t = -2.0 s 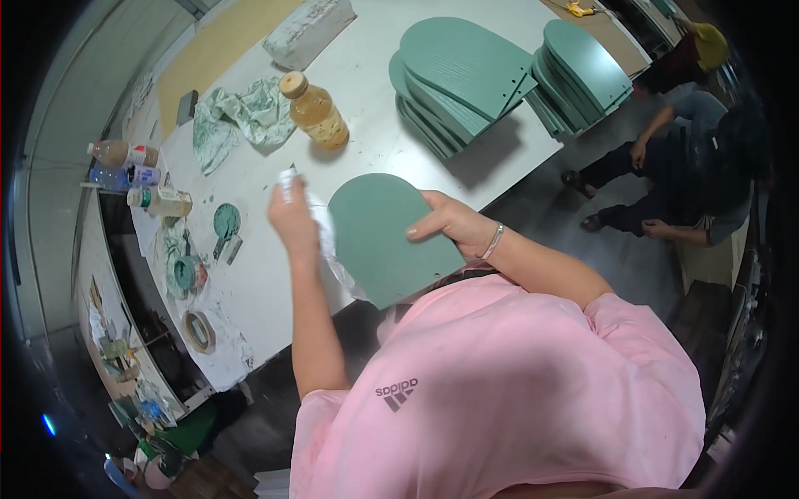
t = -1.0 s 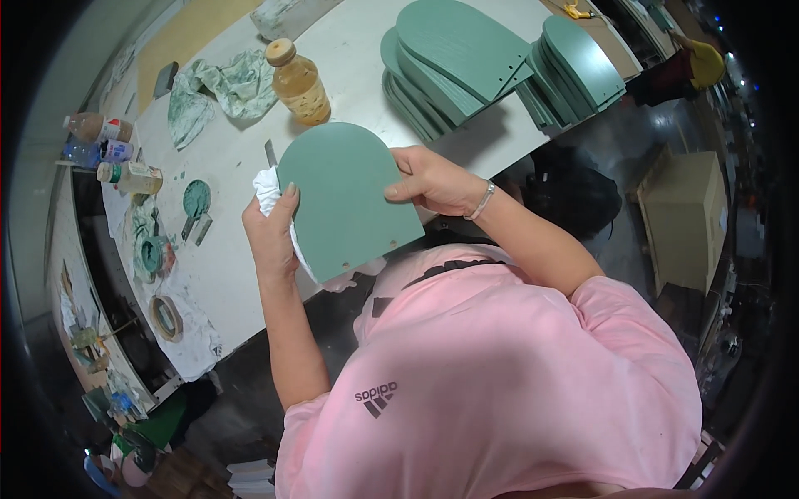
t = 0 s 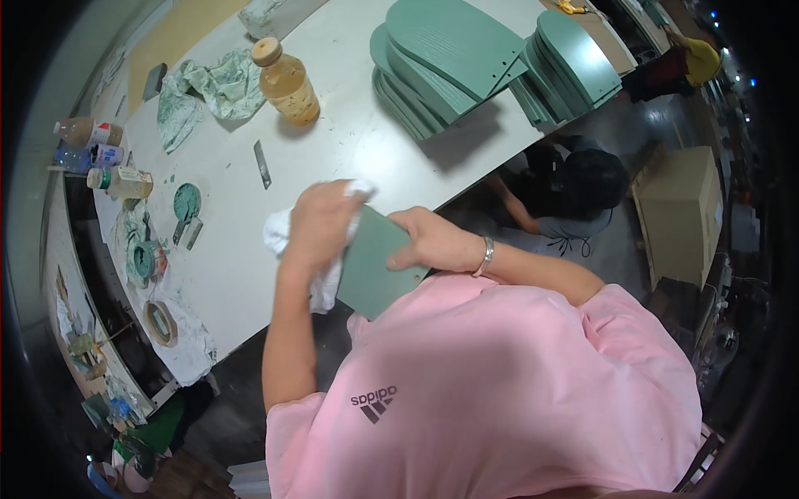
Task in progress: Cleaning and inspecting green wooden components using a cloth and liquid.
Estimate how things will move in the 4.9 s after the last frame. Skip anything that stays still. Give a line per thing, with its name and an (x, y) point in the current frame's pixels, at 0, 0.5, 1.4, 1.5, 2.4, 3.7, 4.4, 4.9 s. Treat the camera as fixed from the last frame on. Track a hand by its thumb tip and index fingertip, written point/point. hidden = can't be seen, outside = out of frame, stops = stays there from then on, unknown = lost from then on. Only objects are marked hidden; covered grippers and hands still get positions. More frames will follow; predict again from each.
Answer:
green arch-shaped wooden panel: (373, 256) (367, 228) (350, 229) (362, 228) (369, 228) (373, 230) (375, 231) (356, 234)
white cloth: (306, 243) (301, 285) (301, 253) stops
thin metal blade: (262, 163) (262, 163) (326, 155) (333, 157) (392, 172) (398, 176) (405, 183) (435, 184)
left hand: (362, 200)/(368, 192) (251, 221)/(245, 214) (280, 180)/(279, 164) (328, 199)/(338, 175) (360, 201)/(370, 183) (371, 201)/(377, 198) (360, 198)/(368, 194) (357, 202)/(363, 193)
right hand: (388, 256)/(373, 235) (389, 219)/(381, 212) (379, 232)/(372, 229) (387, 235)/(378, 220) (396, 228)/(395, 229) (397, 228)/(399, 225) (395, 229)/(398, 230) (377, 238)/(381, 238)

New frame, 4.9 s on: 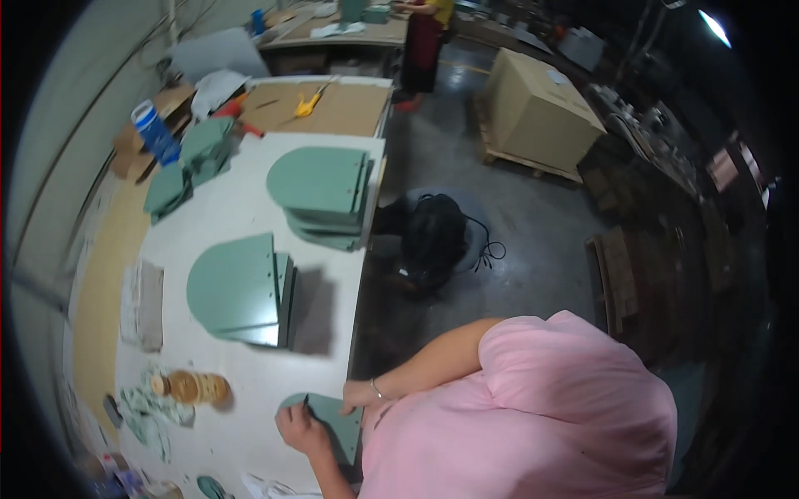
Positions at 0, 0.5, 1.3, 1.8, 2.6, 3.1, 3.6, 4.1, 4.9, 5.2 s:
green arch-shaped wooden panel: (330, 424) (329, 419) (325, 418) (323, 419) (313, 415) (331, 417) stops
thin metal blade: (305, 400) (313, 396) (305, 395) (322, 394) (310, 391) (302, 388) (293, 392) (307, 391) (301, 394) (309, 391)
left hand: (304, 411)/(302, 403) (314, 406)/(315, 401) (310, 407)/(310, 404) (318, 407)/(316, 395) (321, 406)/(317, 392) (307, 402)/(302, 389) (303, 405)/(297, 391) (310, 405)/(308, 393) (298, 404)/(295, 399) (301, 405)/(298, 398)
right hand: (345, 415)/(348, 412) (338, 412)/(347, 409) (336, 411)/(346, 410) (334, 410)/(346, 407) (342, 406)/(354, 401) stops

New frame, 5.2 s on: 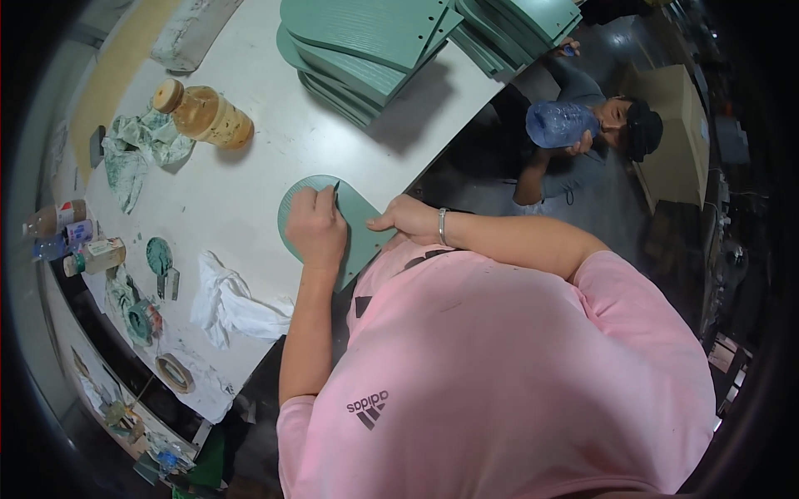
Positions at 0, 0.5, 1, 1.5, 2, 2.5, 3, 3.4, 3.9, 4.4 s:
green arch-shaped wooden panel: (346, 231) (342, 230) (340, 229) (333, 229) (318, 243) stops
white cloth: (232, 306) (232, 306) (232, 306) (254, 310) (239, 318) (237, 323) (263, 288) (258, 298) (247, 296) hidden
thin metal blade: (336, 188) (318, 184) (262, 195) (212, 207) stops
plastic bottle of yellow liquid: (208, 116) (208, 116) (208, 116) (208, 116) (208, 116) (208, 116) (208, 116) (212, 115) (211, 215) (214, 193)
left hand: (319, 201)/(322, 190) (312, 192)/(313, 187) (327, 204)/(329, 195) (199, 265)/(194, 258) (207, 306)/(201, 302) (191, 329)/(187, 326) (249, 299)/(236, 276) (246, 307)/(233, 284) (220, 295)/(214, 269) unknown
right hand: (365, 223)/(372, 224) (364, 221)/(377, 222) (366, 222)/(376, 225) (375, 221)/(377, 233) (350, 217)/(340, 207) (254, 291)/(254, 281) (242, 229)/(240, 223) (208, 140)/(216, 83) (233, 201)/(200, 206) (235, 172)/(214, 180)

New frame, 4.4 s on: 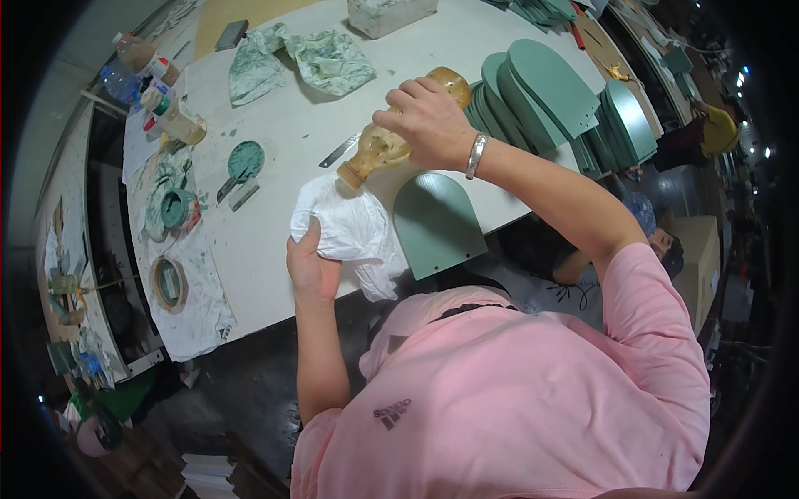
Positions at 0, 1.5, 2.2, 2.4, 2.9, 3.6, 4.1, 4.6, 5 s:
green arch-shaped wooden panel: (437, 225) (438, 236) (434, 231) (443, 236) (427, 224) (426, 231) (498, 243) (463, 246) (466, 248)
white cloth: hidden (411, 186) (407, 185) (412, 201) (373, 204) (363, 240) (457, 215) (445, 180) (425, 207)
plastic bottle of yellow liquid: (399, 131) (402, 75) stops
right hand: (409, 132)/(390, 125) (461, 242)/(458, 257) (457, 238)/(456, 256) (458, 238)/(457, 256) (459, 237)/(452, 251) (458, 256)/(450, 258) (491, 260)/(482, 254) (498, 280)/(488, 267) (473, 242)/(470, 229)

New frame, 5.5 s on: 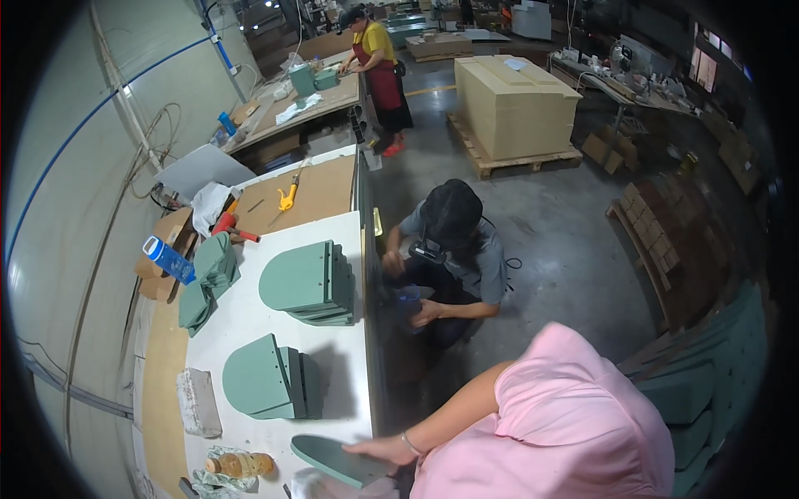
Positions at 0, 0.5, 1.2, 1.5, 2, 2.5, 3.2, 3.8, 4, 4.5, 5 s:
green arch-shaped wooden panel: (340, 459) (379, 487) (360, 482) (362, 474) (367, 481) (370, 486) (384, 481) (387, 484) (384, 474) stops
white cloth: (331, 487) (358, 479) (347, 475) (340, 480) (332, 487) (325, 492) outside outside outside outside outside
thin metal blade: (287, 490) (287, 490) (287, 490) (287, 490) (287, 490) (287, 490) (287, 490) (287, 490) (287, 490) (290, 489) (343, 465)
left hand: outside (322, 482)/(309, 480) (352, 473)/(333, 464) (333, 479)/(319, 474) (337, 480)/(321, 476) (339, 492)/(330, 481) (337, 492)/(341, 491) outside outside (294, 495)/(289, 494) (353, 472)/(346, 462)
right hand: (342, 448)/(353, 469) (347, 477)/(375, 496) (373, 497)/(363, 494) (388, 481)/(369, 479) (387, 485)/(373, 484) (390, 487)/(375, 486) (392, 469)/(380, 472) (394, 469)/(384, 472) (389, 462)/(383, 466) (388, 458)/(387, 462) (394, 470)/(390, 468)

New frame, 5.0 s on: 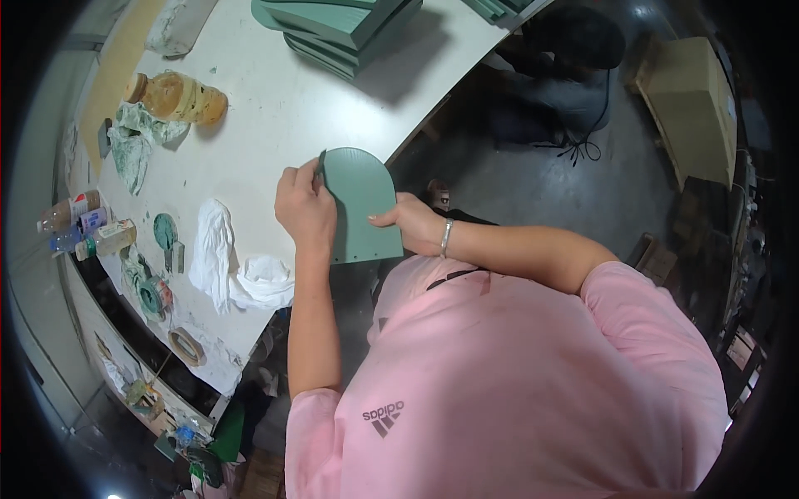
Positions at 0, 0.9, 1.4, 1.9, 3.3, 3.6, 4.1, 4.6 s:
green arch-shaped wooden panel: (358, 207) (345, 204) (347, 201) (356, 202) (339, 195) stops
thin metal blade: (320, 166) (376, 183) (381, 177) (344, 158) (356, 161) (337, 153) (307, 146) (308, 158)
left hand: (316, 182)/(319, 164) (363, 184)/(372, 172) (353, 182)/(363, 168) (332, 178)/(338, 165) (343, 181)/(351, 166) (338, 173)/(345, 159) (308, 163)/(312, 150) (291, 168)/(292, 166)
right hand: (367, 215)/(361, 208) (374, 204)/(367, 202) (363, 201)/(360, 199) (381, 218)/(372, 219) (366, 191)/(362, 187) (366, 193)/(362, 190) (364, 192)/(361, 189) (363, 203)/(355, 203)

